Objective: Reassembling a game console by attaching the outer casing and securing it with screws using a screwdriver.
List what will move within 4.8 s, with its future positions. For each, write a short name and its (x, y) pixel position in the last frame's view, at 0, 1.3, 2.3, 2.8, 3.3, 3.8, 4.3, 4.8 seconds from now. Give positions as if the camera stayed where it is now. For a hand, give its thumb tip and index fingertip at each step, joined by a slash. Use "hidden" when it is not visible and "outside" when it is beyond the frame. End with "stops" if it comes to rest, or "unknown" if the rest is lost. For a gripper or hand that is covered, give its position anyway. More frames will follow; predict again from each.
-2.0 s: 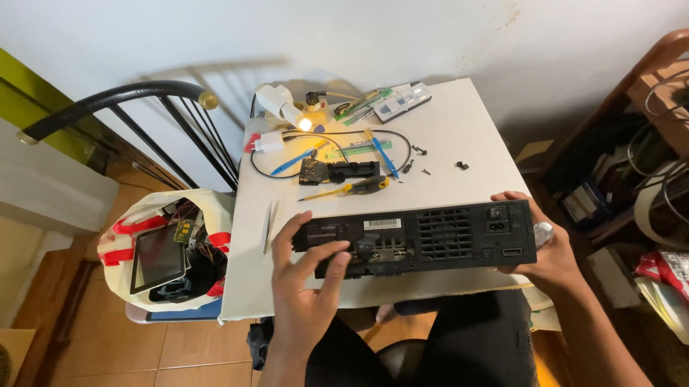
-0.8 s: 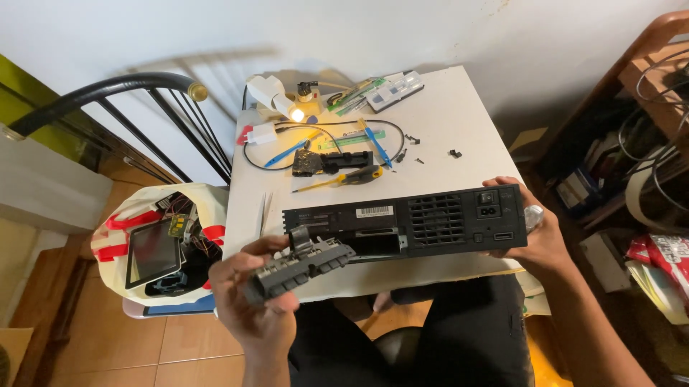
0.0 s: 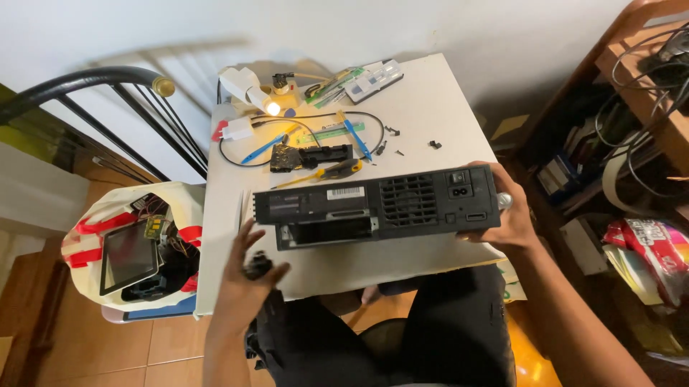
black game console: (377, 207) (342, 208) (350, 208) (355, 211) (363, 215) (379, 196) (379, 196) (371, 206)
dark gray console adapter module: (258, 266) (263, 281) (299, 273) (318, 295) (353, 295) (342, 302) (285, 292) (280, 295)
screwdriver with clear and yellow handle: (504, 201) (451, 306) (450, 311) (472, 247) (471, 237) (508, 176) (481, 152) (460, 165)
left hand: (287, 267)/(252, 220) (290, 220)/(264, 197) (374, 261)/(287, 205) (335, 252)/(294, 230) (350, 255)/(319, 238) (347, 253)/(333, 242) (288, 241)/(280, 224) (288, 248)/(279, 234)
right hand: (461, 238)/(467, 170) (444, 200)/(425, 229) (451, 204)/(419, 226) (458, 209)/(457, 243) (467, 208)/(456, 235) (486, 171)/(460, 168) (464, 150)/(444, 166) (448, 162)/(427, 190)

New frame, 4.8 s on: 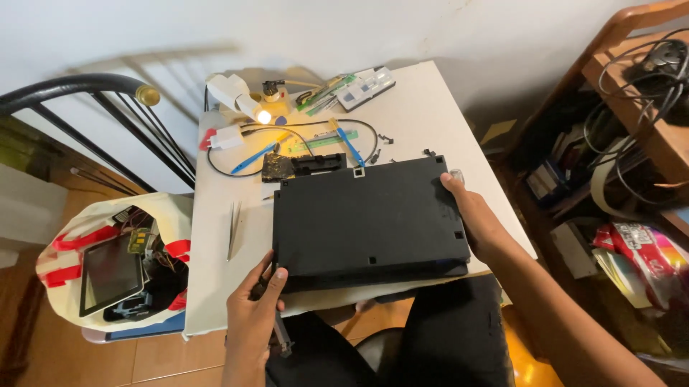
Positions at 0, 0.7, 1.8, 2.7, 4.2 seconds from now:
dark gray console adapter module: (277, 322) (257, 248) hidden (265, 216) (265, 216)
screwdriver with clear and yellow handle: (458, 178) (520, 175) (478, 193) (464, 188) (473, 166)
left hand: (283, 267)/(273, 251) (257, 228)/(253, 208) (274, 170)/(273, 159) (464, 195)/(489, 149) (482, 193)/(453, 163)
right hand: (446, 176)/(424, 203) (522, 158)/(519, 154) (471, 205)/(462, 193) (451, 256)/(459, 222) (462, 167)/(477, 116)

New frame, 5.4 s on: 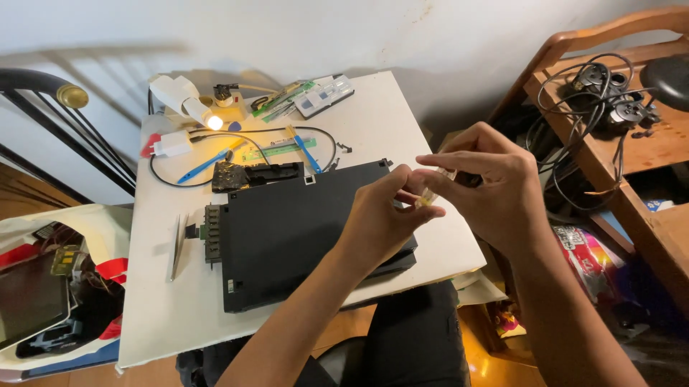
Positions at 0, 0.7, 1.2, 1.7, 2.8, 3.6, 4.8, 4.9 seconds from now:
screwdriver with clear and yellow handle: (430, 191) (405, 190) (423, 187) (404, 179) (413, 176) (410, 185) (256, 189) (196, 202)
left hand: (441, 208)/(426, 197) (429, 205)/(406, 188) (440, 204)/(439, 188) (419, 197)/(413, 197) (432, 197)/(411, 175) (423, 190)/(433, 138) (277, 185)/(212, 151) (208, 192)/(132, 168)
right hand: (422, 171)/(421, 157) (406, 178)/(400, 158) (417, 170)/(401, 146) (411, 170)/(407, 160) (437, 181)/(430, 139) (415, 237)/(407, 227) (407, 237)/(412, 234) (411, 237)/(411, 233)

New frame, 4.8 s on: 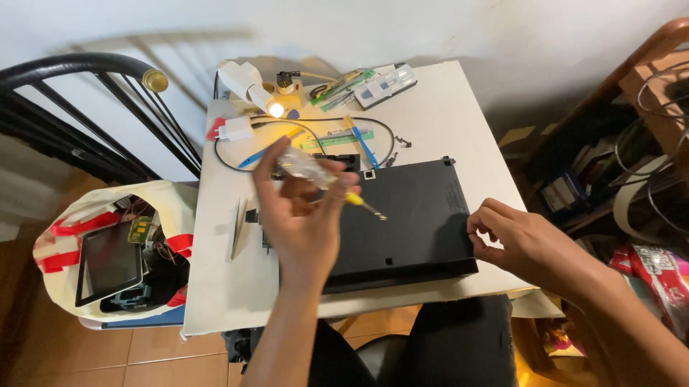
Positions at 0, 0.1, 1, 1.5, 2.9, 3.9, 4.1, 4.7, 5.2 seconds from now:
screwdriver with clear and yellow handle: (332, 185) (271, 193) (227, 245) (230, 240) (232, 236) (234, 238) (223, 228) (246, 159) (247, 156)
left hand: (353, 182)/(292, 143) (283, 185)/(214, 156) (214, 234)/(177, 235) (219, 228)/(179, 229) (220, 219)/(181, 222) (222, 226)/(186, 225) (212, 222)/(165, 217) (255, 156)/(210, 124) (256, 154)/(213, 122)
right hand: (473, 244)/(478, 241) (477, 244)/(478, 239) (484, 243)/(483, 240) (481, 241)/(480, 237) (469, 241)/(462, 240) (473, 235)/(467, 231) stops

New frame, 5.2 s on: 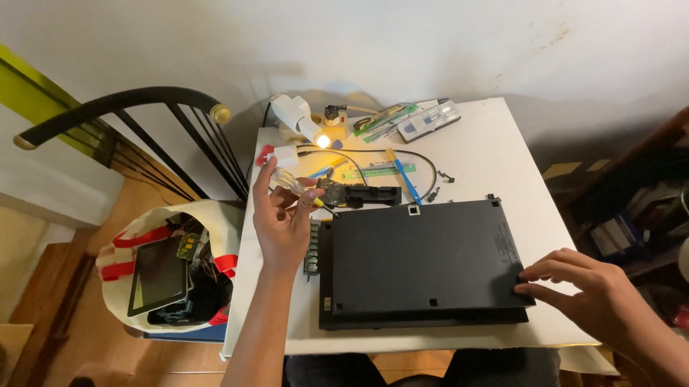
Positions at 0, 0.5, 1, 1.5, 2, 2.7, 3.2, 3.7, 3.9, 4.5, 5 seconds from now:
screwdriver with clear and yellow handle: (305, 193) (328, 183) (316, 180) (313, 176) (326, 179) (320, 184) (316, 176) (321, 181) (315, 173) (331, 176) (314, 174)
left hand: (313, 191)/(276, 160) (347, 195)/(313, 148) (339, 180)/(313, 152) (325, 177)/(316, 144) (348, 180)/(327, 151) (339, 171)/(309, 151) (335, 184)/(300, 149) (351, 190)/(323, 177) (353, 173)/(318, 185) (360, 184)/(320, 171) (340, 172)/(305, 150)
right hand: (522, 294)/(521, 282) (535, 289)/(520, 280) (519, 289)/(526, 284) (536, 283)/(519, 289) (516, 288)/(521, 280) (531, 276)/(519, 281) (516, 292)/(523, 258) (574, 212)/(569, 217) (511, 214)/(513, 219) (368, 216)/(364, 206) (338, 217)/(341, 211)

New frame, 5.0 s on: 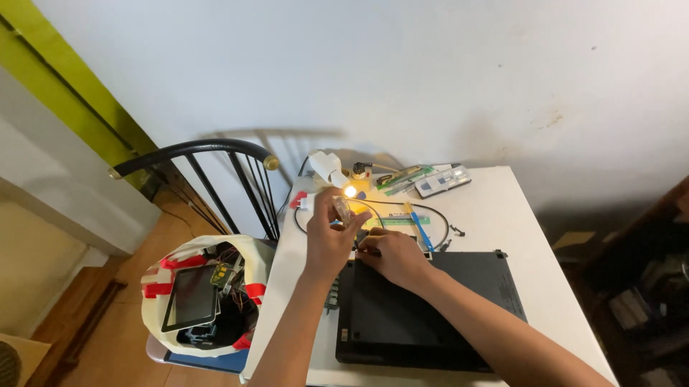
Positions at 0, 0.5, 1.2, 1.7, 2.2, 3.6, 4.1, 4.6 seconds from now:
screwdriver with clear and yellow handle: (344, 215) (339, 218) (360, 250) (366, 247) (360, 242) (432, 239) (492, 212) (501, 214)
left hand: (366, 215)/(340, 195) (351, 209)/(334, 184) (355, 257)/(371, 231) (361, 257)/(372, 235) (351, 249)/(374, 223) (450, 244)/(443, 234) (494, 201)/(489, 187) (509, 213)/(509, 189)
right hand: (359, 256)/(362, 252) (361, 256)/(363, 248) (370, 247)/(371, 245) (371, 248)/(369, 246) (367, 249)/(372, 251) (482, 257)/(471, 250) (510, 293)/(504, 285) (515, 289)/(507, 277)

